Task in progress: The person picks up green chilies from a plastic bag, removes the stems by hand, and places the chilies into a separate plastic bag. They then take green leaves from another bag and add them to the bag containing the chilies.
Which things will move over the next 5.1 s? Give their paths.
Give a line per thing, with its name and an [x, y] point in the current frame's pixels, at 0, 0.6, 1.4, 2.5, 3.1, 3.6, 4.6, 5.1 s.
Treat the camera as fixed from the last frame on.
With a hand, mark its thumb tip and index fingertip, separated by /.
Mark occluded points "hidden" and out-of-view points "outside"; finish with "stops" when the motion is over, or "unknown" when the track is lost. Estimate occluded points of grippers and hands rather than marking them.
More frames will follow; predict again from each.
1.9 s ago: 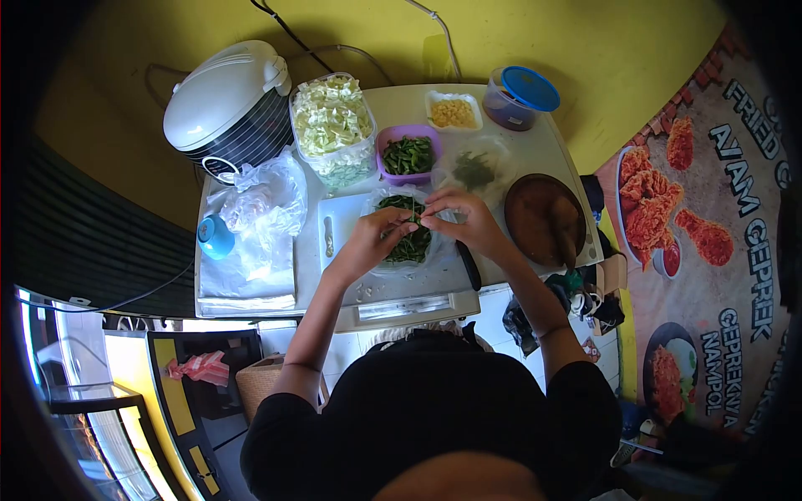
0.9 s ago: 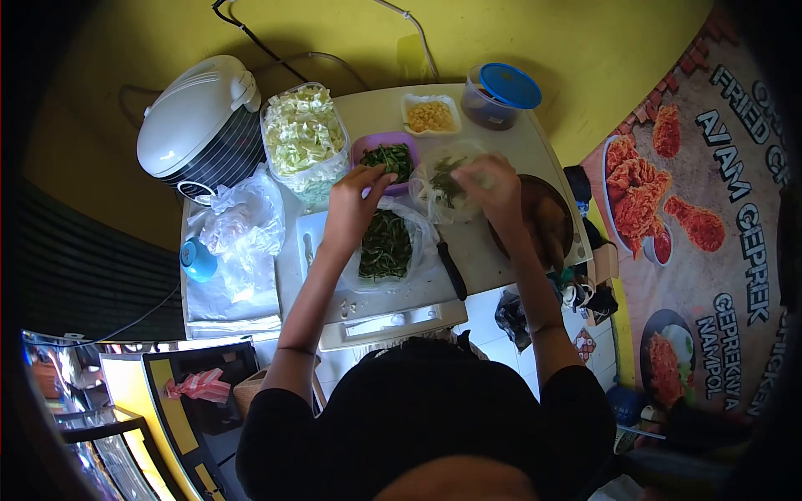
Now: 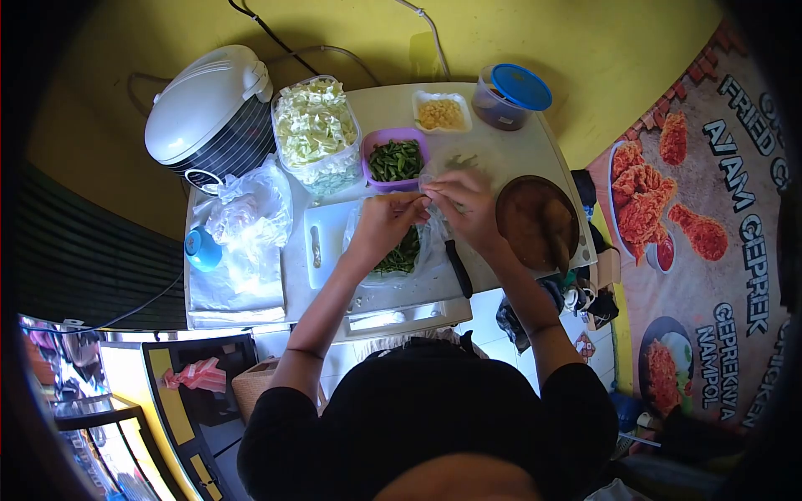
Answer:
green chili: hidden hidden hidden [385, 226] [396, 228] [403, 222] [397, 154] [425, 195]
left hand: [423, 203]/[429, 197] [387, 193]/[384, 167] [353, 257]/[352, 238] [378, 240]/[373, 230] [395, 239]/[398, 224] [400, 231]/[401, 221] [396, 160]/[390, 151] [424, 199]/[428, 191]
right hand: [433, 194]/[429, 185] [420, 222]/[410, 208] [388, 248]/[393, 236] [400, 224]/[399, 218] [405, 228]/[396, 221] [416, 229]/[413, 222] [474, 173]/[477, 160] [438, 199]/[436, 188]

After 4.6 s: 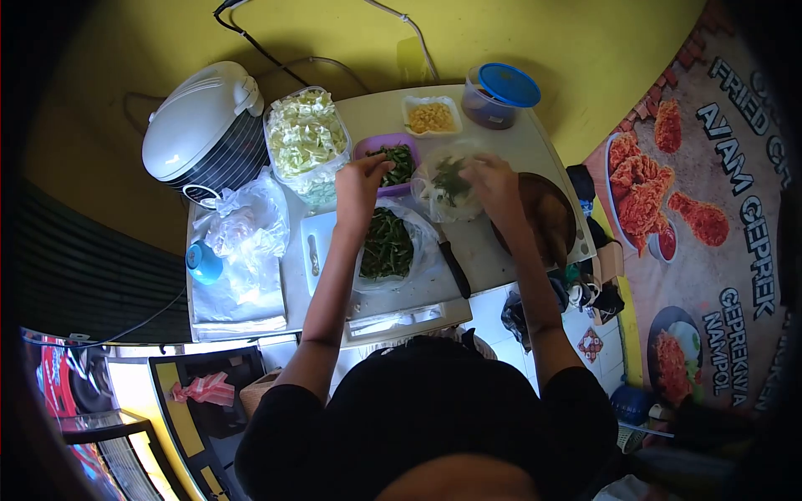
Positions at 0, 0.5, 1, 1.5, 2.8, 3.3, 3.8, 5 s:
green chili: [387, 159] [416, 198] [374, 158] [379, 159] hidden hidden hidden hidden
green chili: hidden hidden hidden hidden hidden [410, 260] [408, 250] [438, 227]
left hand: [386, 166]/[380, 157] [414, 202]/[418, 193] [382, 153]/[375, 136] [379, 164]/[380, 151] [392, 268]/[378, 250] [407, 264]/[408, 259] [406, 257]/[415, 248] [431, 233]/[442, 234]
right hand: [464, 174]/[467, 160] [428, 201]/[426, 191] [473, 161]/[472, 149] [404, 224]/[395, 212] [407, 233]/[410, 228] [409, 247]/[410, 245] [417, 256]/[412, 246] [466, 202]/[471, 195]

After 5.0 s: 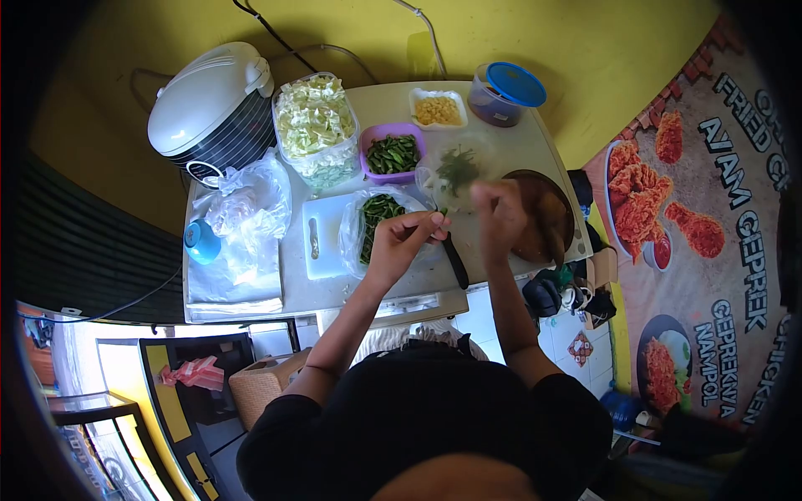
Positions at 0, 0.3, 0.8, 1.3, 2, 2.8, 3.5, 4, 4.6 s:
green chili: [442, 214] [390, 154] [430, 189] [422, 192] hidden hidden hidden hidden hidden
green chili: hidden hidden hidden hidden hidden hidden hidden [426, 233] [408, 235]
left hand: [435, 218]/[446, 221] [393, 157]/[391, 147] [429, 195]/[435, 189] [420, 191]/[434, 195] [424, 187]/[429, 187] [377, 252]/[376, 227] [373, 244]/[368, 223] [377, 232]/[371, 224] [394, 236]/[386, 225]
right hand: [471, 191]/[476, 185] [486, 163]/[487, 156] [439, 197]/[433, 181] [438, 191]/[435, 181] [456, 170]/[464, 164] [400, 230]/[400, 214] [408, 226]/[412, 217] [434, 237]/[435, 228] [419, 238]/[421, 230]

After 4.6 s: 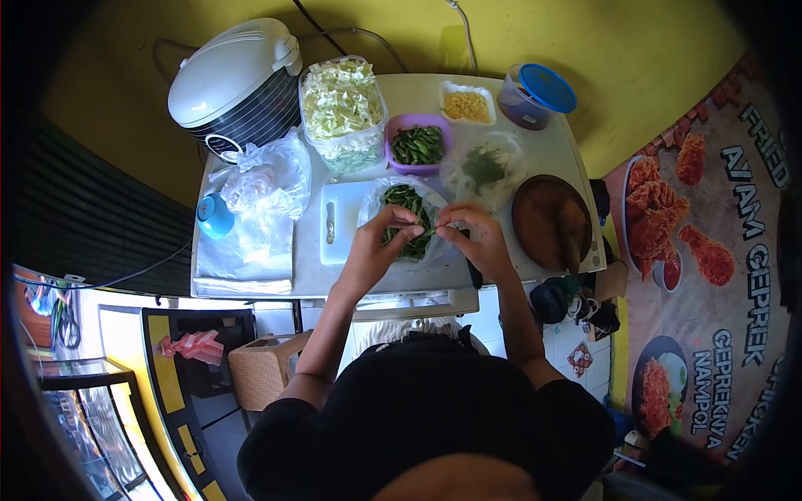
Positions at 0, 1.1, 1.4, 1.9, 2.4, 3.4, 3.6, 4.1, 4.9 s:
green chili: [429, 229] [464, 210] [419, 137] [448, 182] [452, 196] hidden hidden hidden hidden
green chili: hidden hidden hidden hidden hidden hidden [395, 236] [405, 227] [414, 132]
left hand: [414, 229]/[407, 217] [461, 211]/[469, 213] [423, 144]/[418, 131] [442, 190]/[451, 178] [449, 198]/[451, 197] [377, 235]/[378, 219] [393, 243]/[393, 229] [401, 233]/[401, 225] [423, 134]/[422, 119]
right hand: [439, 233]/[442, 226] [472, 208]/[478, 204] [495, 165]/[502, 158] [458, 187]/[455, 175] [467, 189]/[477, 184] [413, 241]/[411, 230] [410, 239]/[412, 231] [416, 227]/[422, 224] [513, 158]/[513, 147]

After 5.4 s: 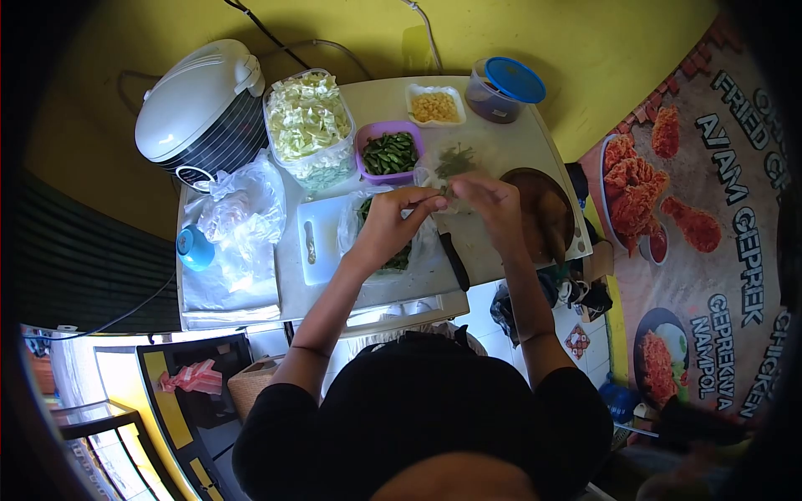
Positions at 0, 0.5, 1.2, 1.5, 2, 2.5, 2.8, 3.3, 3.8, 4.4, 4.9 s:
green chili: [444, 193] [432, 211] [393, 160] hidden hidden hidden hidden hidden hidden hidden hidden
green chili: hidden hidden hidden hidden hidden hidden hidden [373, 215] [373, 223] [383, 231] [408, 225]
left hand: [439, 205]/[439, 199] [426, 219]/[431, 209] [389, 165]/[394, 155] [388, 164]/[389, 147] [366, 258]/[362, 234] [367, 266]/[362, 244] [369, 268]/[362, 245] [367, 267]/[363, 246] [369, 241]/[367, 225] [388, 240]/[394, 232] [411, 232]/[413, 226]
right hand: [458, 189]/[452, 176] [444, 217]/[440, 203] [475, 165]/[483, 160] [467, 160]/[470, 144] [384, 223]/[378, 209] [381, 221]/[375, 212] [379, 226]/[373, 216] [377, 211]/[372, 207] [380, 224]/[371, 217] [396, 224]/[385, 219] [422, 232]/[423, 224]

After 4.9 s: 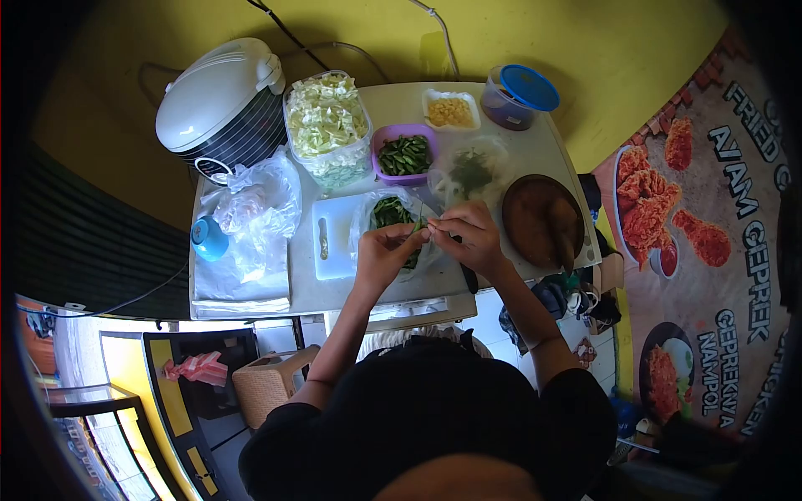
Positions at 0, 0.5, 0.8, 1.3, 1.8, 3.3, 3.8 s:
green chili: [420, 224] [436, 216] [431, 195] [430, 191] [400, 144] [410, 166] [449, 241]
left hand: [423, 232]/[425, 227] [440, 227]/[446, 228] [426, 200]/[435, 183] [434, 199]/[433, 194] [402, 151]/[401, 144] [412, 169]/[404, 171] [451, 246]/[457, 239]
right hand: [433, 232]/[434, 224] [453, 223]/[454, 213] [451, 206]/[451, 194] [446, 197]/[458, 197] [489, 175]/[492, 168] [467, 216]/[464, 202] [458, 241]/[451, 235]

